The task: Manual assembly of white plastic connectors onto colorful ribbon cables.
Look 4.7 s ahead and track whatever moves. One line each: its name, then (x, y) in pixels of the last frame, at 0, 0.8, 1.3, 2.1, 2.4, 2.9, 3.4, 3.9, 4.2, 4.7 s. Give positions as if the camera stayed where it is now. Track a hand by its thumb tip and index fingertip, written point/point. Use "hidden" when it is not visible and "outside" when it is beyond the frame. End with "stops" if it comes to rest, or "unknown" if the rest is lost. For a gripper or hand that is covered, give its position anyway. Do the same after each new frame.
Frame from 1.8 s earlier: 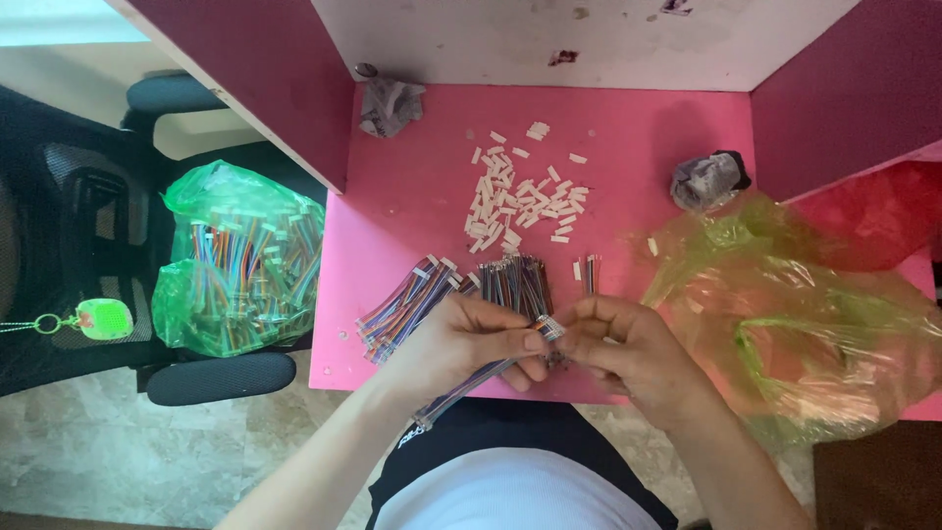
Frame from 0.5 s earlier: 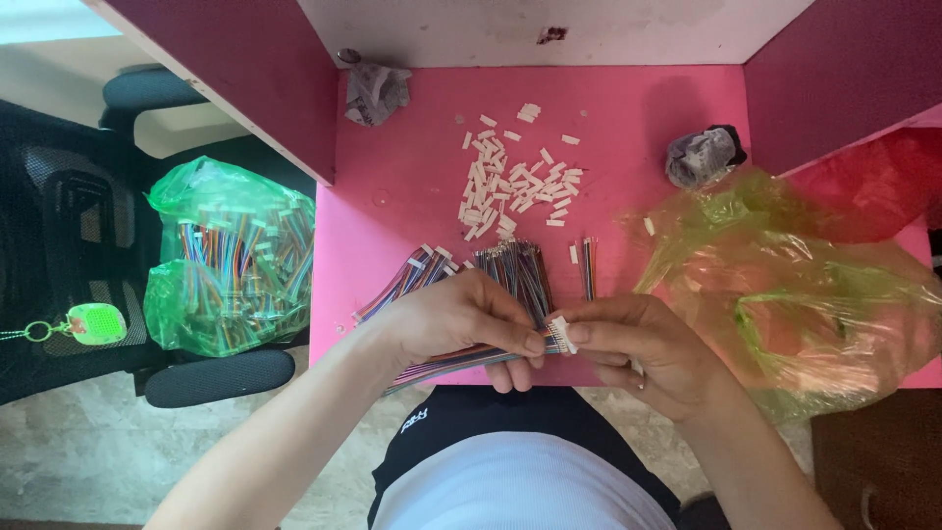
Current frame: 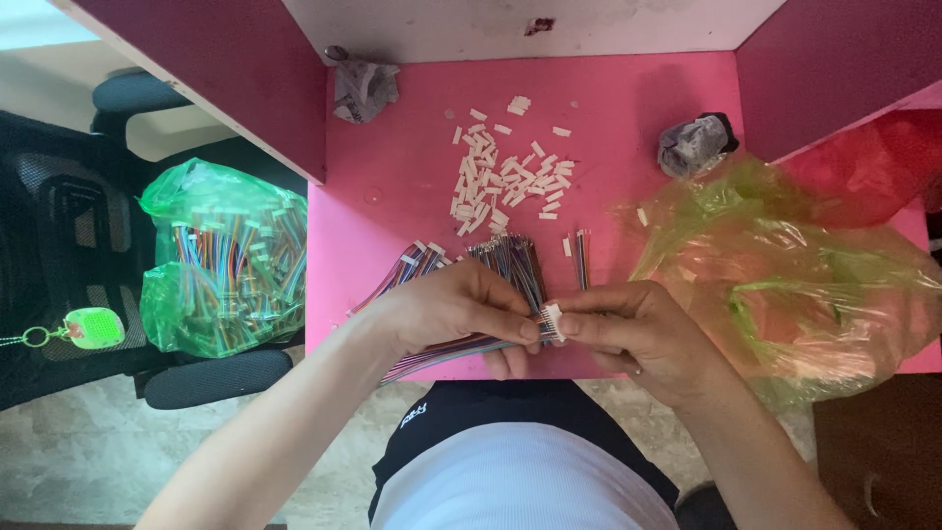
rainbow ribbon cable: (465, 347) (468, 350) (482, 339) (489, 319) (427, 306) (428, 310) (428, 310) hidden hidden hidden
rainbow ribbon cable: (581, 264) (581, 264) (581, 264) (581, 264) (586, 273) (573, 261) (553, 236) (520, 263) (525, 316) (524, 337)
white plastic connector: (555, 322) (555, 318) (547, 316) (537, 301) (464, 262) (466, 261) (466, 261) hidden hidden hidden
left hand: (533, 332)/(532, 346) (539, 334)/(537, 344) (528, 330)/(528, 349) (525, 313)/(517, 323) (427, 281)/(424, 272) (539, 304)/(551, 298) (558, 304)/(572, 302) (505, 224)/(526, 233) (539, 272)/(549, 280) (559, 312)/(569, 315)
right hand: (572, 321)/(553, 312) (565, 319)/(554, 311) (556, 327)/(549, 312) (547, 308)/(536, 305) (587, 322)/(607, 307) (583, 314)/(574, 320) (567, 315)/(559, 328) (545, 352)/(545, 370) (584, 299)/(567, 316) (585, 260)/(593, 313)

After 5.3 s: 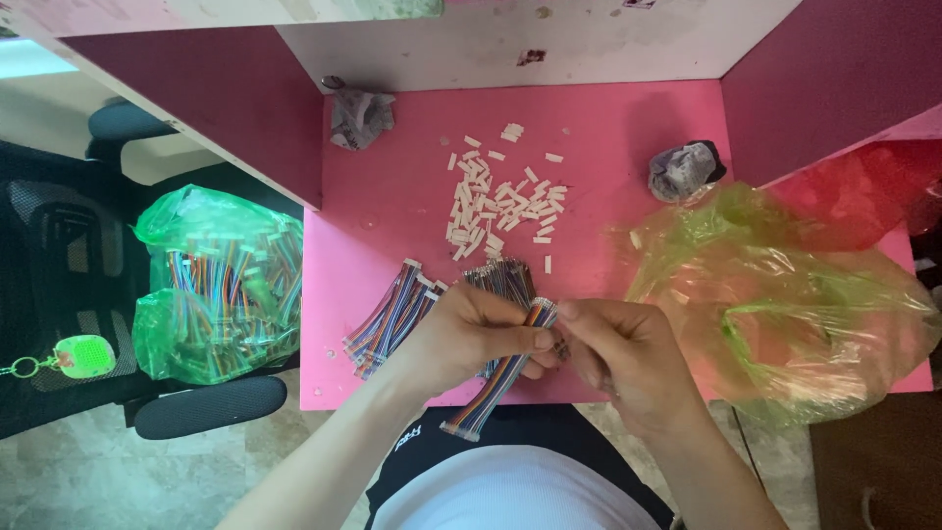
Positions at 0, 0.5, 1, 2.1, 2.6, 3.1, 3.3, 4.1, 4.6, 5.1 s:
rainbow ribbon cable: (502, 372) (502, 387) (498, 375) (468, 376) (461, 377) (457, 370) (454, 370) (457, 375) (465, 374) (464, 366)
left hand: (543, 338)/(553, 339) (548, 347)/(555, 349) (545, 328)/(559, 336) (515, 359)/(521, 371) (516, 367)/(516, 378) (513, 359)/(511, 372) (512, 356)/(509, 370) (517, 366)/(516, 377) (518, 351)/(520, 368) (511, 336)/(518, 353)
right hand: (579, 305)/(577, 346) (565, 307)/(558, 343) (570, 298)/(551, 313) (560, 355)/(539, 340) (561, 351)/(536, 339) (556, 345)/(533, 333) (551, 345)/(532, 330) stops

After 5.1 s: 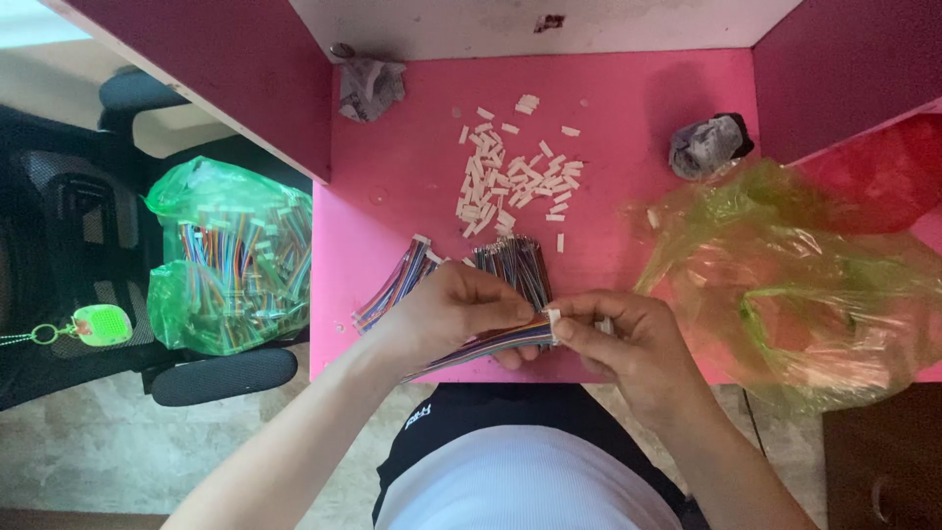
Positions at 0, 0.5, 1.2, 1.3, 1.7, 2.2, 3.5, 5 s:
rainbow ribbon cable: (480, 346) (485, 346) (492, 324) (491, 325) (495, 332) (497, 327) (447, 298) (435, 289)
white plastic connector: (555, 322) (556, 324) (553, 311) (551, 311) (560, 315) (563, 309) (487, 275) (432, 238)
left hand: (530, 317)/(536, 335) (529, 331)/(534, 343) (531, 330)/(519, 332) (534, 329)/(522, 334) (534, 345)/(532, 330) (534, 342)/(528, 335) (478, 288)/(475, 282) (550, 332)/(570, 333)
right hand: (564, 327)/(553, 316) (566, 327)/(555, 315) (562, 318)/(554, 308) (562, 319)/(552, 310) (572, 310)/(556, 303) (575, 307)/(562, 303) (550, 312)/(545, 314) (560, 347)/(563, 362)

